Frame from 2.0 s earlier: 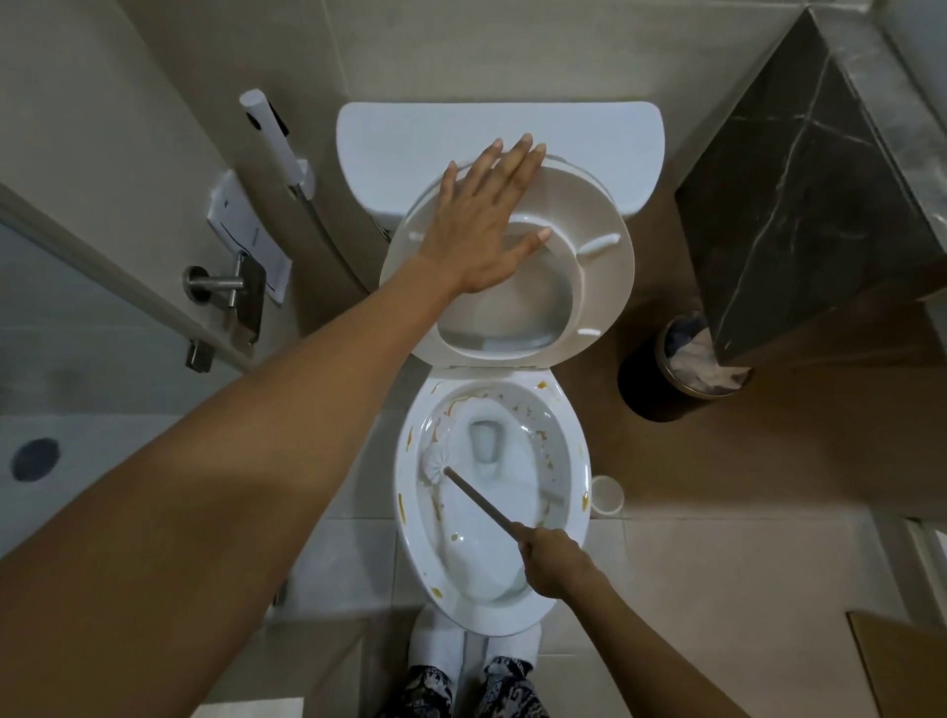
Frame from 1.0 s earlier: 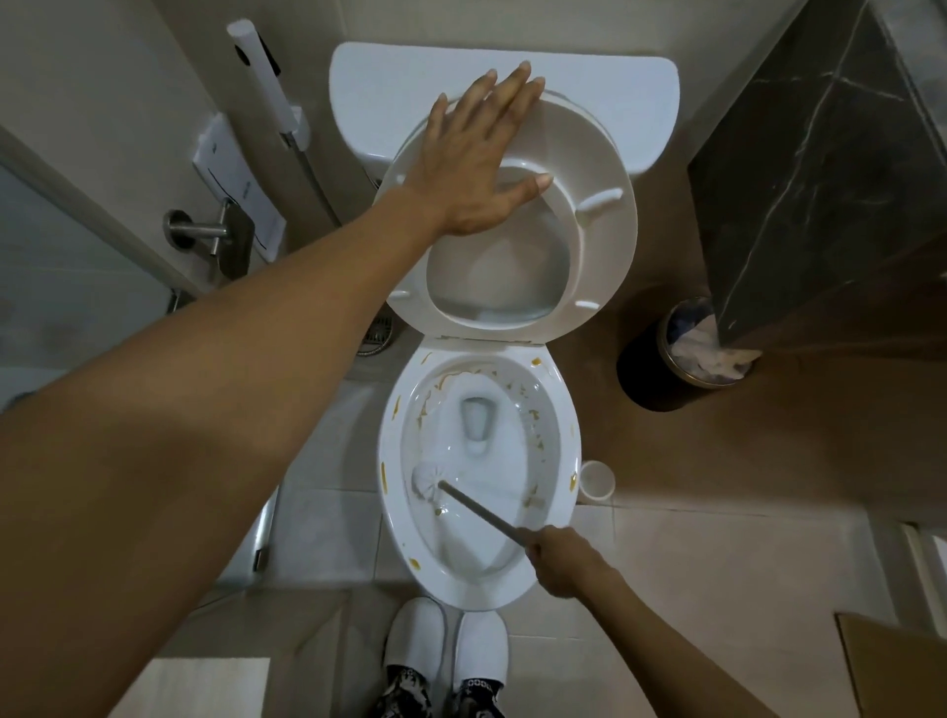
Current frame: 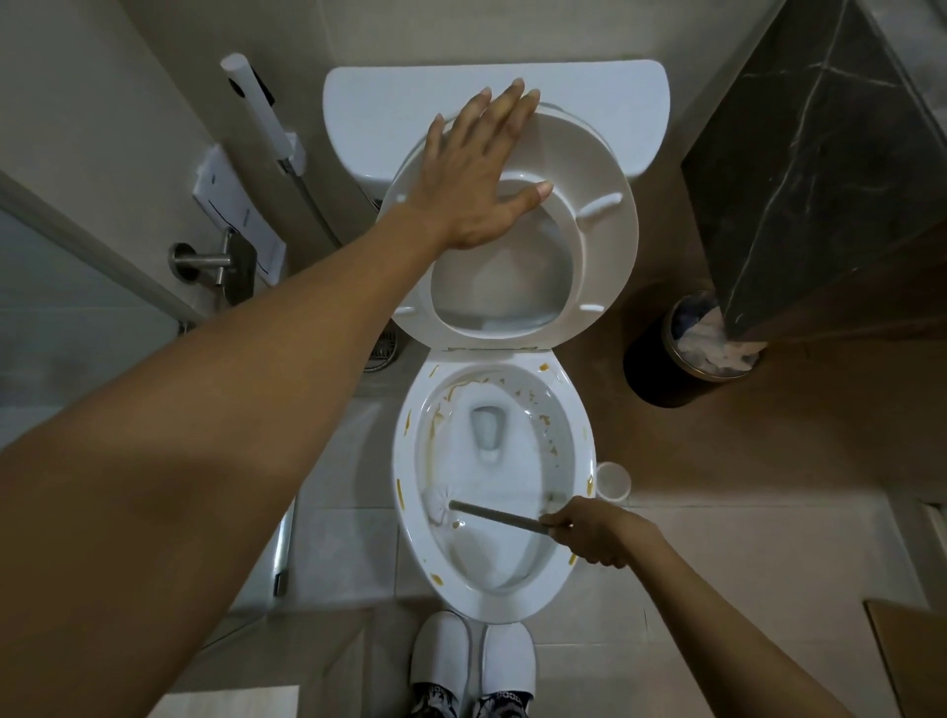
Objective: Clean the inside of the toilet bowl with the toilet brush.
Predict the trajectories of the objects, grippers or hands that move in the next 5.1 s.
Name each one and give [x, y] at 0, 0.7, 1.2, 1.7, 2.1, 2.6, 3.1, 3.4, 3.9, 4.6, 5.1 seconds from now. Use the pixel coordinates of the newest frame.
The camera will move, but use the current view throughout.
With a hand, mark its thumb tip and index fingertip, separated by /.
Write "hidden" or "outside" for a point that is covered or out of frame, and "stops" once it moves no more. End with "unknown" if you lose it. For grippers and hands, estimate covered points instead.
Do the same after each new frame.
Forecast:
toilet brush with white bristles and metal handle: [500, 517] [514, 478] [508, 515] [532, 523] [520, 509] [491, 479] [493, 479] [498, 446] [497, 464] [535, 438] [515, 441]
right hand: [550, 520]/[536, 517] [554, 507]/[547, 499] [554, 523]/[551, 525] [574, 527]/[573, 527] [567, 517]/[558, 515] [533, 506]/[523, 501] [534, 497]/[529, 493] [535, 472]/[530, 467] [535, 478]/[526, 472] [562, 475]/[555, 466] [537, 472]/[536, 474]

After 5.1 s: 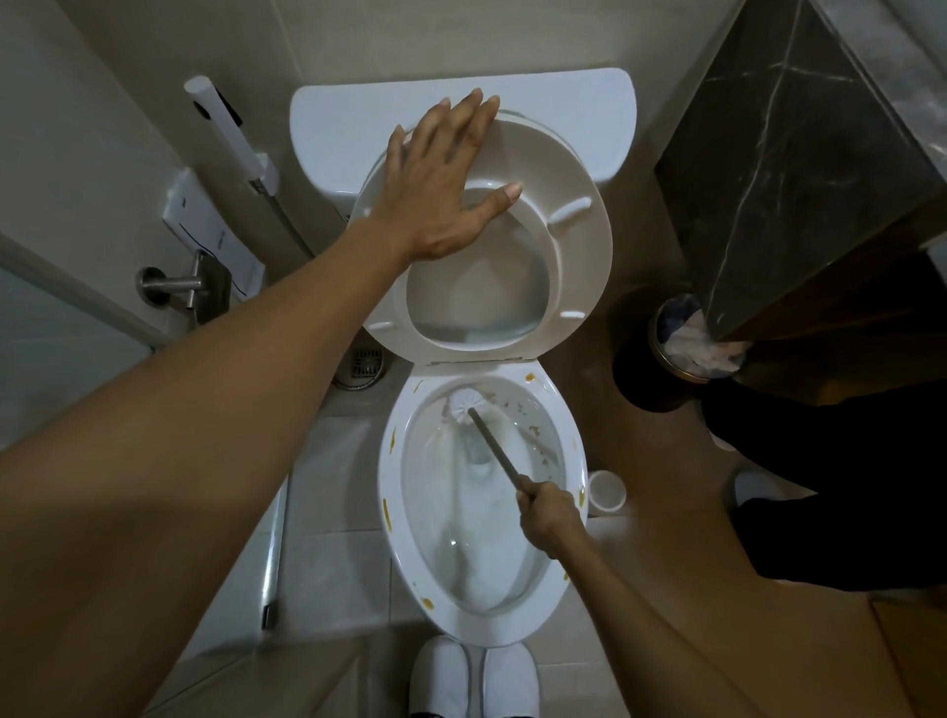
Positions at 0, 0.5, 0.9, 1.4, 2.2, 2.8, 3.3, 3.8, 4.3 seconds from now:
toilet brush with white bristles and metal handle: [500, 454] [501, 460] [491, 459] [475, 468] [499, 525] [508, 531] [504, 505] [520, 541] [526, 546]
right hand: [524, 486]/[524, 487] [520, 493]/[519, 496] [515, 495]/[510, 495] [507, 491]/[508, 489] [534, 560]/[527, 549] [540, 556]/[537, 559] [530, 534]/[532, 535] [564, 548]/[560, 547] [579, 551]/[582, 546]

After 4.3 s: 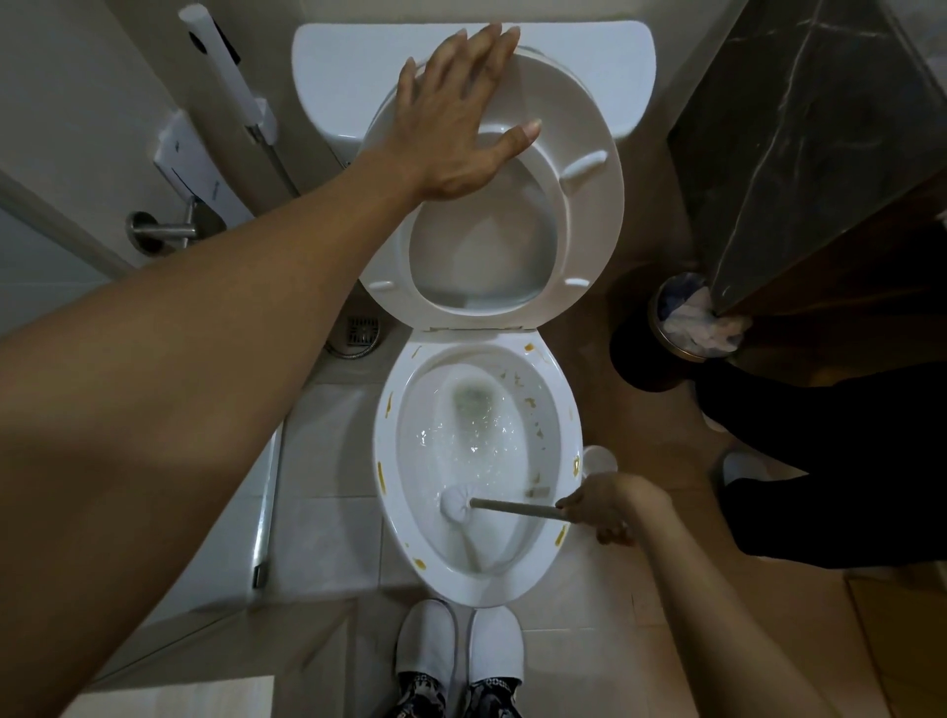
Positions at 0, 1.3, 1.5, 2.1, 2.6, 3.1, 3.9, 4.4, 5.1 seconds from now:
toilet brush with white bristles and metal handle: [521, 508] [568, 462] [568, 497] [558, 408] [526, 399] [488, 398] [506, 398] [479, 465] [474, 420]
right hand: [574, 513]/[577, 510] [617, 470]/[620, 475] [621, 477]/[635, 489] [601, 436]/[599, 424] [569, 420]/[564, 410] [530, 415]/[524, 408] [539, 421]/[539, 417] [519, 464]/[521, 468] [509, 432]/[503, 437]

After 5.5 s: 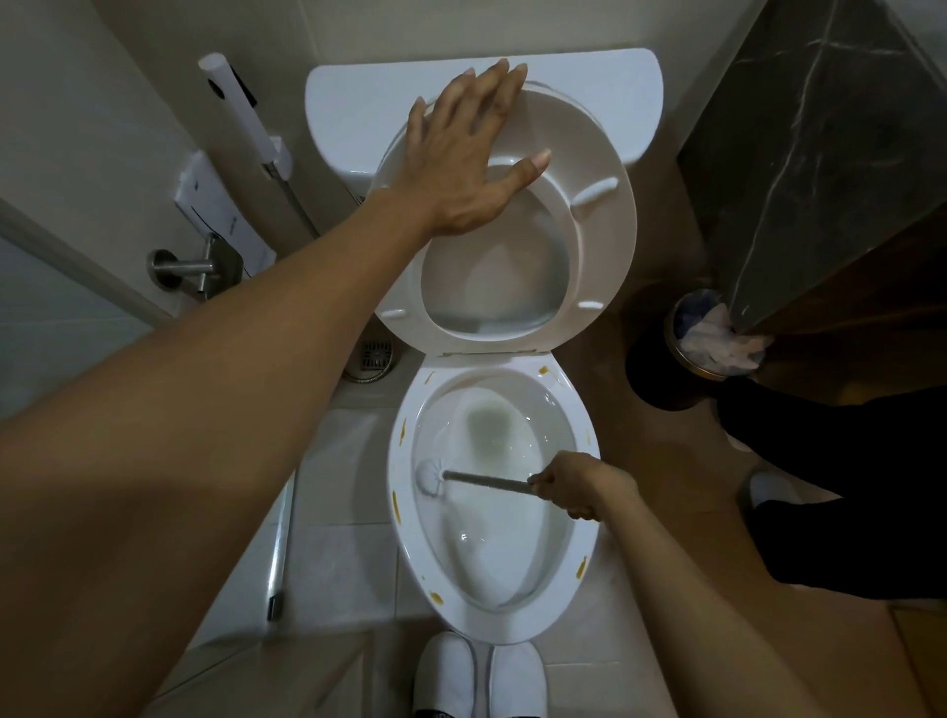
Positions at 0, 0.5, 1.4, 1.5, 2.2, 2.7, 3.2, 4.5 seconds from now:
toilet brush with white bristles and metal handle: [494, 483] [500, 486] [517, 498] [519, 489] [525, 453] [559, 437] [583, 480] [540, 522]
right hand: [539, 475]/[538, 484] [539, 489]/[540, 493] [554, 510]/[552, 513] [552, 499]/[554, 503] [555, 476]/[553, 474] [594, 462]/[589, 462] [627, 497]/[630, 499] [567, 576]/[561, 565]

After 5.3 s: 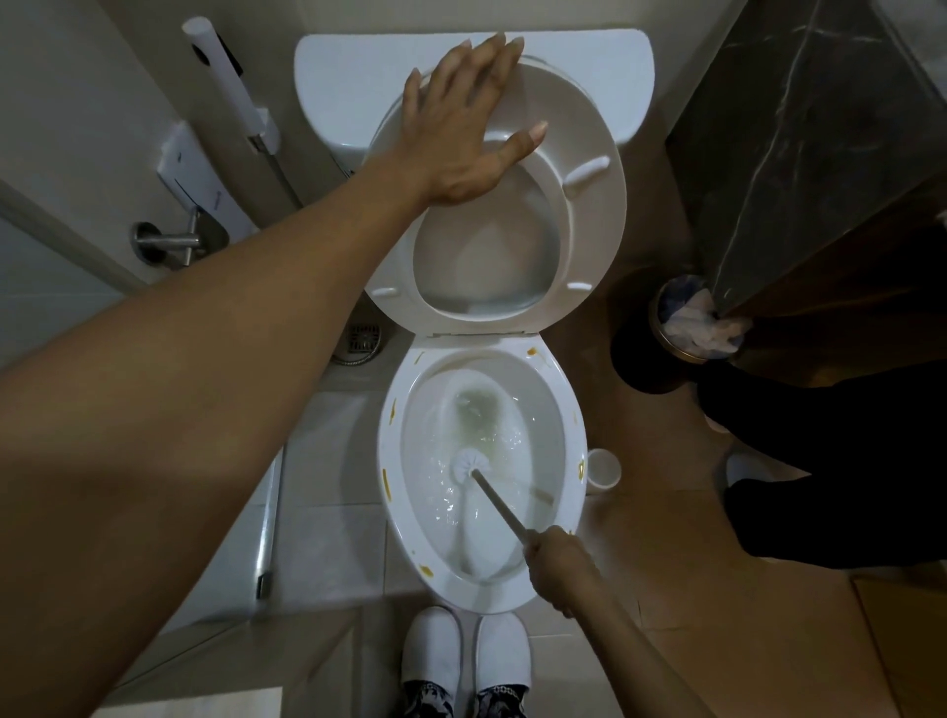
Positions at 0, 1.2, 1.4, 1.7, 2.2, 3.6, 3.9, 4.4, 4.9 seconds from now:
toilet brush with white bristles and metal handle: [503, 509] [496, 497] [511, 513] [513, 473] [512, 484] [492, 451] [506, 462] [481, 440] [484, 427]
right hand: [532, 545]/[534, 546] [534, 512]/[536, 515] [551, 521]/[548, 523] [541, 495]/[547, 496] [545, 507]/[548, 506] [521, 476]/[526, 478] [533, 476]/[538, 479] [516, 464]/[515, 462] [513, 453]/[513, 452]

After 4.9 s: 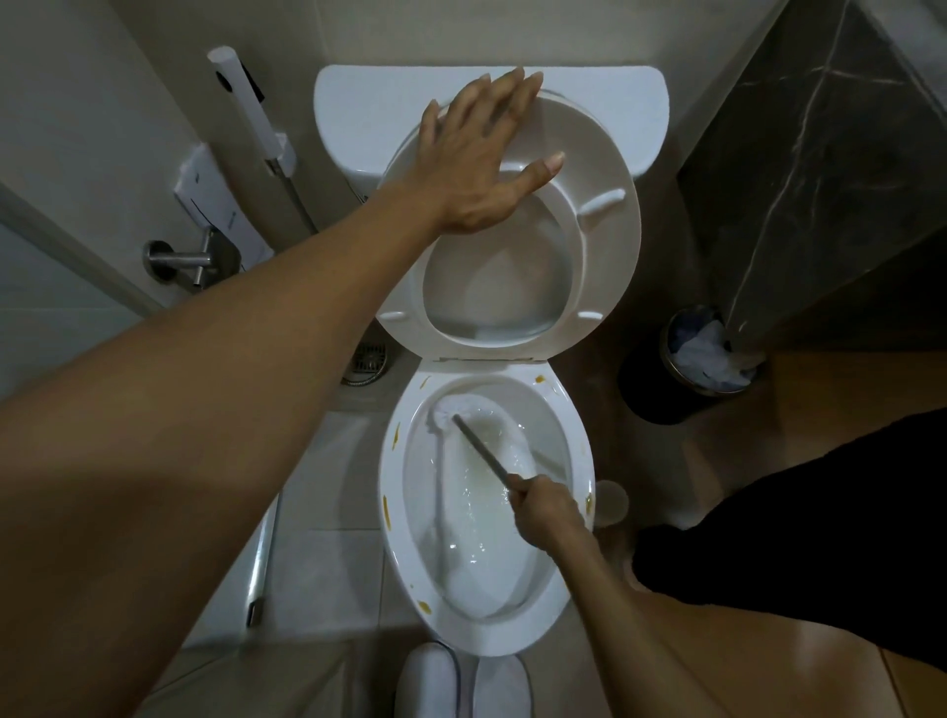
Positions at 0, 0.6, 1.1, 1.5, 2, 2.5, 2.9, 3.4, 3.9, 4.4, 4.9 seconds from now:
toilet brush with white bristles and metal handle: [490, 457] [494, 456] [482, 484] [499, 526] [517, 555] [543, 519] [567, 482] [574, 448] [563, 467] [547, 462] [545, 451]
right hand: [520, 486]/[519, 485] [523, 489]/[519, 484] [531, 490]/[521, 486] [552, 513]/[540, 508] [570, 531]/[577, 529] [597, 519]/[594, 519] [612, 490]/[615, 496] [623, 471]/[625, 468] [594, 507]/[591, 504] [577, 505]/[572, 499] [581, 486]/[576, 476]

